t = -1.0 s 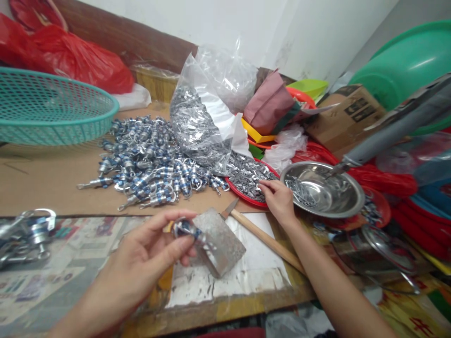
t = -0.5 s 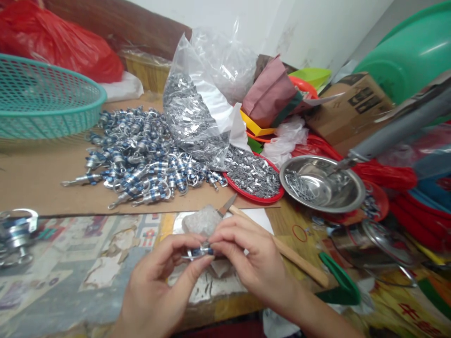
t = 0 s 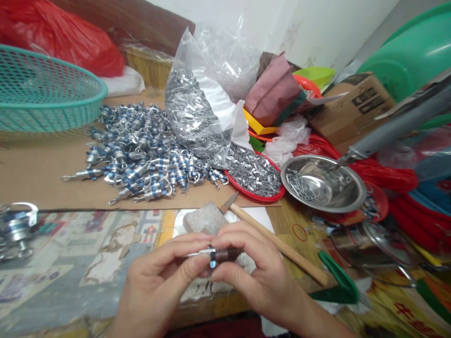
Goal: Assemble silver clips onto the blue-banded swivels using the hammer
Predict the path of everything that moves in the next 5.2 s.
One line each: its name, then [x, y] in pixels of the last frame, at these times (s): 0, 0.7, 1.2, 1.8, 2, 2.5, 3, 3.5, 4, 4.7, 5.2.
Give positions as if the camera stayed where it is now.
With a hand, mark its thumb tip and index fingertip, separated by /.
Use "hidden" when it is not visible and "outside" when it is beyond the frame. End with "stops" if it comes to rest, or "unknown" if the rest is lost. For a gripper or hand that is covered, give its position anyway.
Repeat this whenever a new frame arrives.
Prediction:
wooden-handled hammer: [271, 237] [271, 237] [271, 237] [271, 237] [271, 237] [271, 237] [271, 237] [258, 225] [247, 257] [264, 243] [264, 243]
blue-banded metal swivel: [214, 257] [205, 269] [204, 264] [205, 263] [204, 262] [204, 262] [206, 262] [203, 263] [205, 262] [208, 257] [214, 256]
left hand: [206, 257]/[213, 251] [201, 255]/[204, 264] [200, 249]/[188, 215] [204, 247]/[188, 208] [202, 247]/[188, 209] [200, 250]/[189, 211] [204, 249]/[190, 212] [203, 247]/[191, 213] [202, 249]/[187, 211] [203, 252]/[203, 256] [205, 258]/[212, 257]
right hand: [212, 265]/[210, 253] [214, 281]/[205, 276] [252, 187]/[244, 189] [254, 188]/[246, 186] [220, 250]/[199, 255] [206, 243]/[200, 249] [196, 245]/[184, 242] [258, 232]/[256, 226] [283, 280]/[254, 253] [259, 188]/[253, 188] [262, 176]/[257, 177]

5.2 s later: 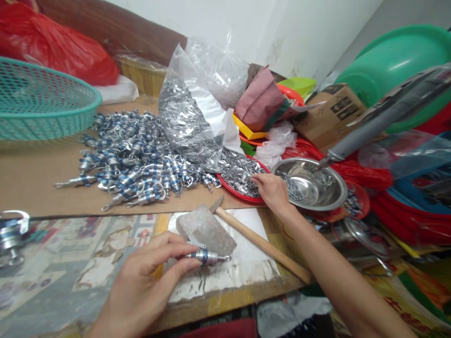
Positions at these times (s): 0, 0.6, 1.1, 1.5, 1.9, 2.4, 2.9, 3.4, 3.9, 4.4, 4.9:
wooden-handled hammer: [255, 238] [255, 238] [255, 238] [255, 238] [255, 238] [255, 238] [255, 238] [255, 238] [255, 238] [258, 231] [232, 262]
blue-banded metal swivel: [206, 255] [201, 258] [204, 261] [200, 264] [196, 267] [201, 271] [200, 264] stops
left hand: [198, 258]/[204, 256] [203, 256]/[211, 250] [204, 259]/[213, 254] [192, 257]/[199, 262] [194, 258]/[198, 257] [197, 256]/[189, 222] [197, 251]/[184, 217] [198, 251]/[186, 218] [197, 251]/[186, 217] [196, 249]/[183, 217] [197, 250]/[182, 214]
right hand: [253, 179]/[248, 180] [210, 253]/[207, 250] [210, 252]/[219, 241] [208, 278]/[205, 266] [210, 274]/[200, 272] [246, 183]/[244, 182] [229, 214]/[220, 217] [206, 247]/[205, 256] [223, 225]/[213, 223] [257, 248]/[250, 222] [255, 287]/[237, 249]

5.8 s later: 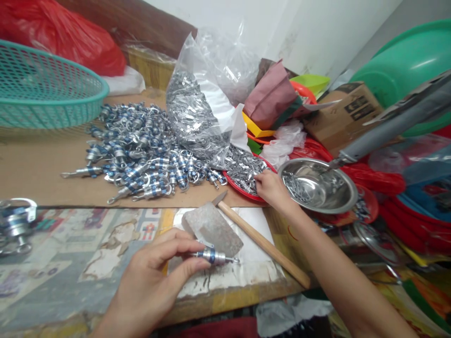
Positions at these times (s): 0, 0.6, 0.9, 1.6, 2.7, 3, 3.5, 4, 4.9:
wooden-handled hammer: [257, 237] [257, 237] [257, 237] [257, 237] [257, 237] [257, 237] [257, 237] [252, 229] [261, 239]
blue-banded metal swivel: [212, 255] [208, 257] [210, 258] [204, 259] [202, 257] [200, 256] [200, 255] [201, 256] [189, 249]
left hand: [204, 255]/[210, 254] [204, 257]/[216, 246] [202, 256]/[216, 252] [209, 267]/[209, 251] [203, 255]/[187, 207] [202, 255]/[188, 208] [202, 254]/[188, 209] [204, 254]/[189, 208] [175, 249]/[164, 206]
right hand: [252, 180]/[250, 178] [213, 252]/[213, 252] [214, 280]/[216, 260] [213, 275]/[209, 268] [206, 262]/[198, 266] [210, 267]/[207, 270] [216, 277]/[204, 268] [251, 237]/[249, 228] [266, 255]/[258, 231]

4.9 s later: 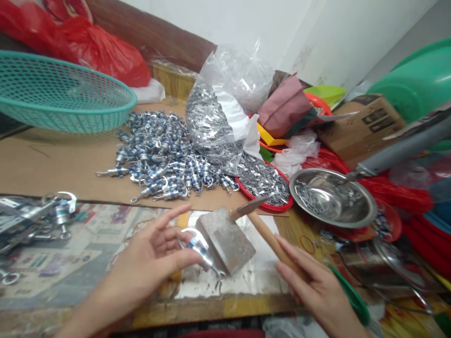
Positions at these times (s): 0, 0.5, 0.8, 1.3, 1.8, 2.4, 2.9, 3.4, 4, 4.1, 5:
blue-banded metal swivel: [200, 250] [59, 216] stops
blue-banded metal swivel: [153, 190] [153, 190] [156, 186] [210, 244] [216, 253] [225, 262] [231, 267] [218, 260] [219, 263] [219, 263] [215, 257]
right hand: [278, 263]/[270, 237] [267, 200]/[264, 196] [257, 191]/[257, 190] [264, 193]/[260, 197] [237, 262]/[226, 266] [235, 281]/[225, 269] [233, 279]/[234, 286] [234, 237]/[237, 241] [270, 188]/[265, 185] [272, 188]/[265, 185] [232, 269]/[216, 280]

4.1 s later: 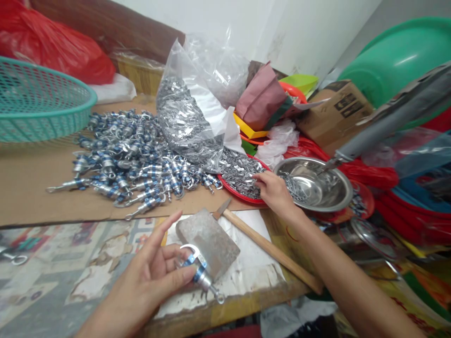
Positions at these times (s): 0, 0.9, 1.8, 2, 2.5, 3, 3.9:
right hand: [255, 183]/[249, 180] [208, 282]/[194, 295] [197, 259]/[188, 266] [193, 257]/[181, 259] [202, 252]/[196, 258] [211, 262]/[213, 267] [198, 252]/[189, 253]

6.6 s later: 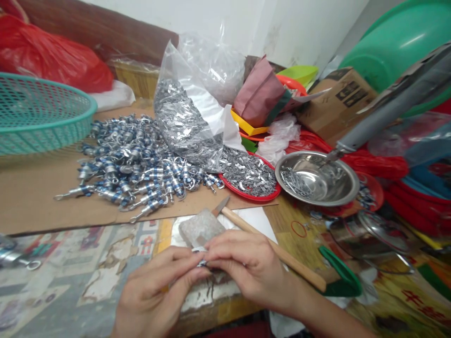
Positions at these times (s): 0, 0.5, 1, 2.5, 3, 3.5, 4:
wooden-handled hammer: [264, 238] [264, 238] [264, 238] [264, 238] [264, 238] [261, 252] [240, 266]
blue-banded metal swivel: [202, 259] [206, 267] [204, 271] stops
left hand: [200, 264]/[211, 262] [194, 268]/[204, 264] [202, 257]/[194, 227] [200, 260]/[189, 225] stops
right hand: [214, 260]/[200, 263] [221, 282]/[208, 280] [241, 183]/[234, 180] [206, 259]/[199, 260] [228, 229]/[219, 229] [265, 265]/[251, 234] [273, 292]/[248, 259]

